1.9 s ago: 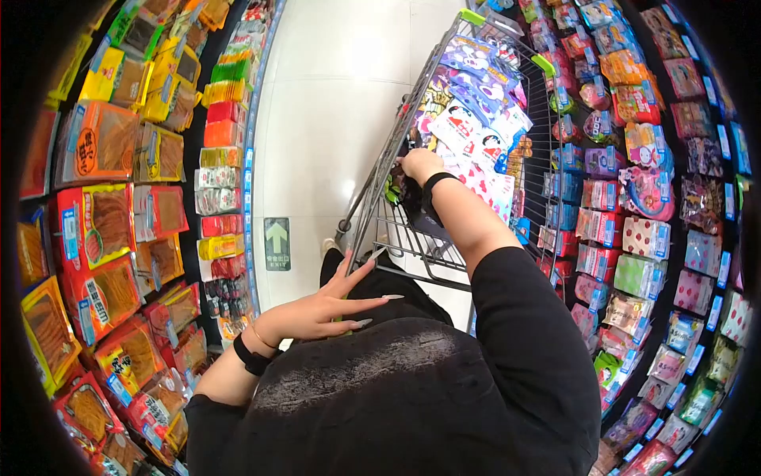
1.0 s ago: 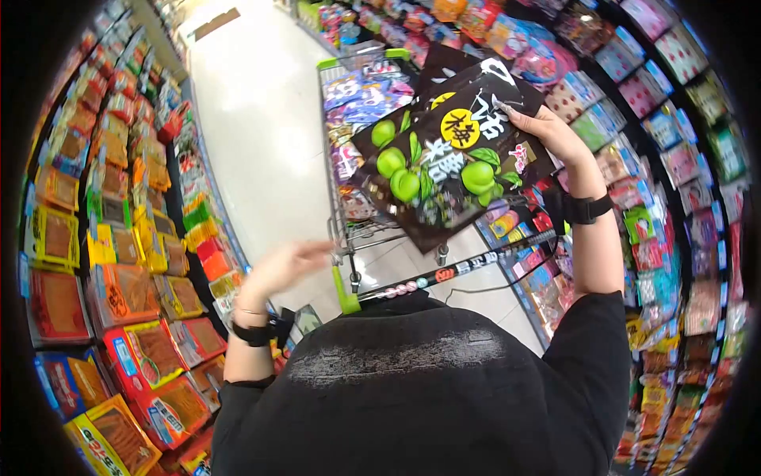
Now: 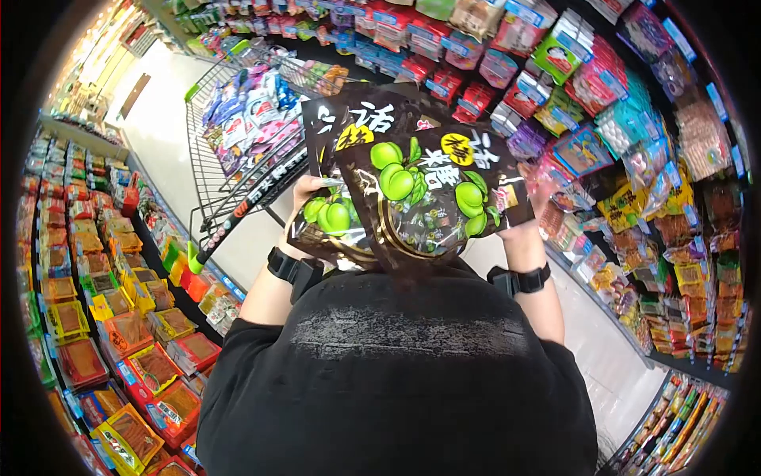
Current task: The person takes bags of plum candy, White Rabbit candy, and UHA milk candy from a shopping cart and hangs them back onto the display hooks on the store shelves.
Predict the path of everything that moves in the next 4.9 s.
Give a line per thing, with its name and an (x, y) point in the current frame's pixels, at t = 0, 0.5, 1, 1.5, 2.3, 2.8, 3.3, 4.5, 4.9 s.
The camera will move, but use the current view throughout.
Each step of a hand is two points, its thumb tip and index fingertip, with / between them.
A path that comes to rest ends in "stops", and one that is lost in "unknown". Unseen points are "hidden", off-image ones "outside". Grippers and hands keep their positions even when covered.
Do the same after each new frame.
dark plum candy bag: (434, 190) (484, 213) (498, 221) (484, 279) (487, 410) (502, 443) (537, 452) (678, 334) (690, 290)
dark plum candy bag: hidden hidden hidden hidden (533, 392) (491, 467) (534, 471) (661, 297) (650, 263)
dark plum candy bag: (351, 178) (434, 161) (446, 176) (453, 226) (506, 380) (531, 412) (568, 379) (658, 290) (649, 249)
dark plum candy bag: (321, 137) (406, 126) (439, 130) (461, 176) (529, 350) hidden hidden hidden hidden
left hand: (308, 176)/(358, 168) (402, 162)/(416, 172) (417, 155)/(442, 174) (432, 200)/(443, 219) (490, 378)/(497, 375) (519, 404)/(522, 404) (555, 374)/(553, 378) (654, 312)/(649, 313) (647, 275)/(642, 269)
right hand: (562, 188)/(494, 151) (551, 224)/(538, 214) (553, 272)/(551, 244) (505, 311)/(510, 292) (492, 430)/(503, 403) (494, 459)/(497, 447) (598, 438)/(602, 420) (678, 337)/(680, 329) (689, 289)/(690, 278)

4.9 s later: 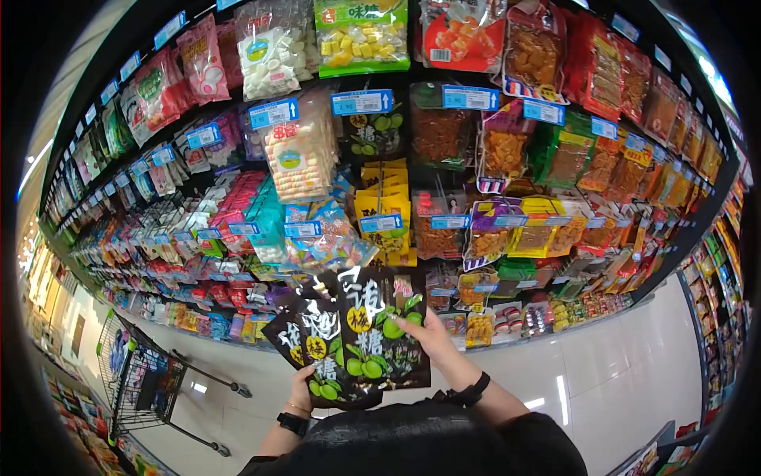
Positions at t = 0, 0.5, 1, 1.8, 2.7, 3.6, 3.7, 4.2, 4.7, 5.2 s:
dark plum candy bag: (384, 327) (411, 188) (391, 159) (377, 157) (372, 141) (373, 134) stops
dark plum candy bag: (327, 345) (296, 319) (307, 339) (334, 363) (340, 353) (371, 312) (381, 299) (400, 293) (351, 349) (411, 285)
dark plum candy bag: (295, 339) hidden hidden hidden hidden hidden hidden (353, 327) (298, 384) (286, 410)
dark plum candy bag: hidden hidden hidden hidden hidden hidden hidden (325, 277) (258, 363) hidden
left hand: (311, 366)/(328, 357) (278, 340)/(299, 325) (314, 371)/(306, 348) (350, 396)/(332, 376) (354, 386)/(338, 362) (369, 343)/(363, 325) (376, 328)/(370, 313) (381, 328)/(379, 321) (312, 400)/(315, 385) (277, 432)/(281, 415)
right hand: (399, 322)/(398, 304) (430, 176)/(429, 164) (412, 144)/(405, 133) (398, 135)/(395, 127) (387, 126)/(390, 107) (436, 242)/(423, 236) (436, 268)/(421, 251) (419, 300)/(406, 294) (369, 347)/(358, 339) (392, 304)/(399, 305)

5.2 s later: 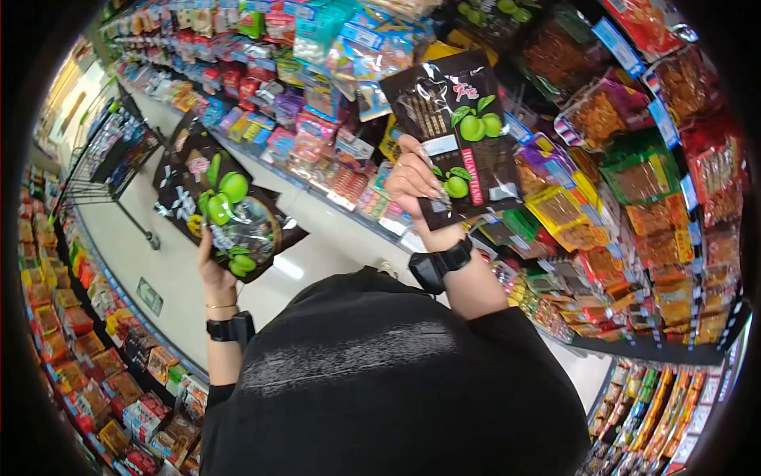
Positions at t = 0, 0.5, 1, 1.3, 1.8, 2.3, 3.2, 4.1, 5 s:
dark plum candy bag: (454, 140) (465, 146) (501, 135) (483, 110) (490, 53) (476, 11) (477, 14) (497, 9) (497, 9)
dark plum candy bag: (226, 208) (213, 223) (233, 200) (257, 172) (282, 129) (304, 133) (287, 126) (315, 120) (391, 132)
dark plum candy bag: hidden hidden hidden hidden hidden hidden hidden (264, 63) (196, 182)
left hand: (203, 230)/(218, 213) (191, 249)/(204, 229) (214, 225)/(228, 208) (240, 197)/(253, 181) (266, 152)/(280, 138) (292, 147)/(297, 136) (275, 143)/(284, 132) (267, 115)/(288, 112) (168, 213)/(189, 195)
right hand: (419, 145)/(426, 151) (428, 145)/(433, 156) (487, 133)/(457, 109) (515, 104)/(511, 100) (543, 63)/(537, 55) (536, 28)/(530, 20) (530, 16)/(525, 13) (336, 111)/(333, 105) (366, 122)/(361, 125)

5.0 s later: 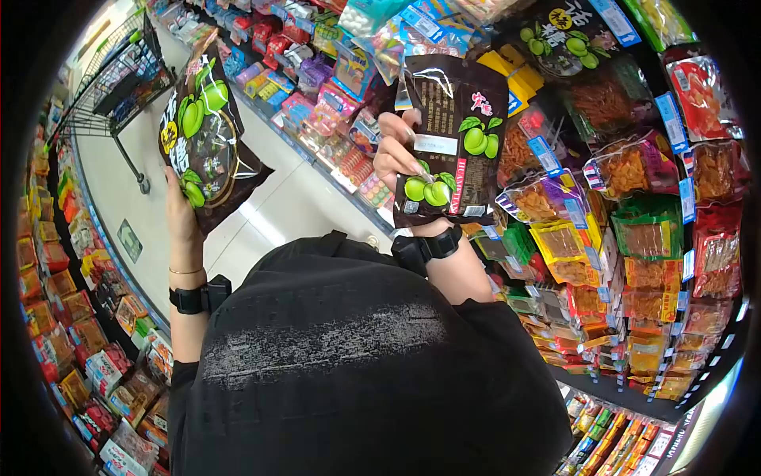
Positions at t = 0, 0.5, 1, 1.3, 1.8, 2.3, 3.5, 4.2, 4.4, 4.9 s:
dark plum candy bag: (449, 140) (446, 137) (460, 127) (485, 127) (507, 88) (543, 37) (543, 33) (559, 38) stops
dark plum candy bag: (208, 137) (188, 162) (189, 153) (201, 115) (309, 71) (354, 71) (323, 102) (390, 78) (394, 94) (399, 90)
left hand: (169, 167)/(196, 150) (148, 196)/(172, 176) (161, 202)/(185, 188) (186, 146)/(209, 123) (329, 97)/(338, 85) (399, 91)/(400, 82) (360, 130)/(355, 113) (398, 144)/(393, 76) (359, 196)/(384, 154) (286, 171)/(309, 120)
right hand: (424, 120)/(421, 123) (420, 127)/(393, 90) (448, 112)/(415, 94) (524, 118)/(502, 103) (578, 125)/(571, 109) (609, 90)/(601, 90) (611, 70)/(598, 70) (396, 76)/(362, 81) (371, 91)/(323, 98) (386, 84)/(349, 88)

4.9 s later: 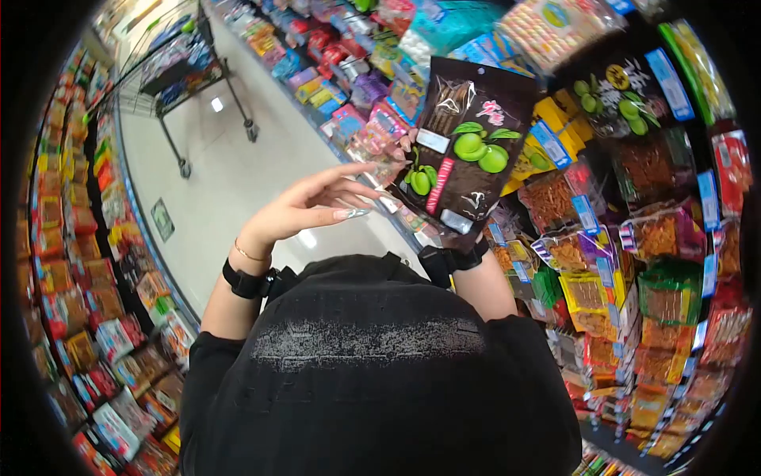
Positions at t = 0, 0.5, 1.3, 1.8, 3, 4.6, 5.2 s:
dark plum candy bag: (464, 149) (508, 157) (624, 111) (622, 99) (618, 78) hidden hidden
left hand: (348, 220)/(373, 167) (470, 174)/(484, 143) (506, 120)/(497, 120) (517, 142)/(503, 143) (181, 160)/(194, 156) (88, 102)/(87, 95) (92, 100)/(93, 92)
right hand: (452, 142)/(414, 138) (538, 169)/(553, 157) (656, 131)/(647, 126) (651, 120)/(645, 116) (369, 113)/(367, 87) unknown

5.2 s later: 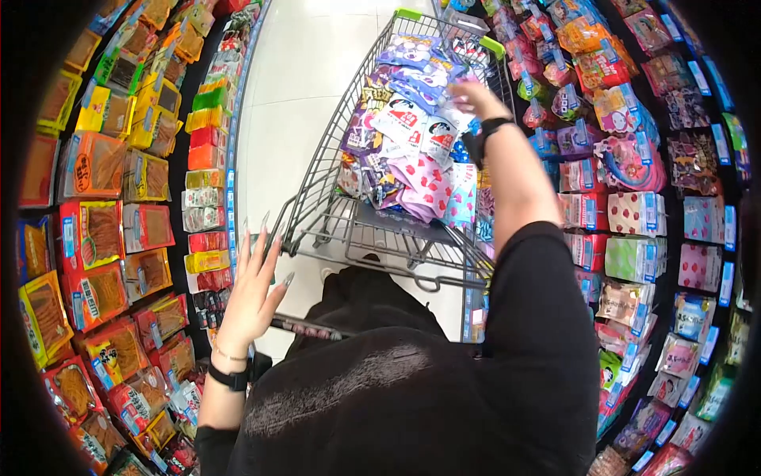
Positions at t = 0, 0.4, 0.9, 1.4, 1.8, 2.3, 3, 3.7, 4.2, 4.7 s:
White Rabbit candy bag: (401, 120) (401, 120) (399, 116) (380, 140) (296, 161) (324, 165) (288, 178) (261, 200) (265, 195) hidden
White Rabbit candy bag: hidden hidden hidden (377, 159) (347, 214) (214, 213) (313, 229) (302, 229) (311, 223) (287, 209)
White Rabbit candy bag: (442, 133) (442, 133) (442, 133) (442, 133) (442, 133) (442, 133) (442, 133) (449, 123) (428, 117) (403, 147)
left hand: (282, 286)/(278, 240) (292, 279)/(290, 243) (302, 273)/(300, 252) (299, 279)/(295, 237) (262, 198)/(268, 160) (213, 232)/(209, 200) (315, 256)/(291, 210) (312, 259)/(278, 218) (318, 254)/(286, 212) (280, 231)/(270, 192)
right hand: (449, 85)/(448, 87) (403, 124)/(432, 136) (401, 123)/(430, 143) (389, 130)/(383, 129) (327, 189)/(308, 160) (316, 149)/(300, 135) (545, 33)/(538, 26) (444, 128)/(462, 128) (424, 117)/(418, 114) (427, 166)/(391, 149)

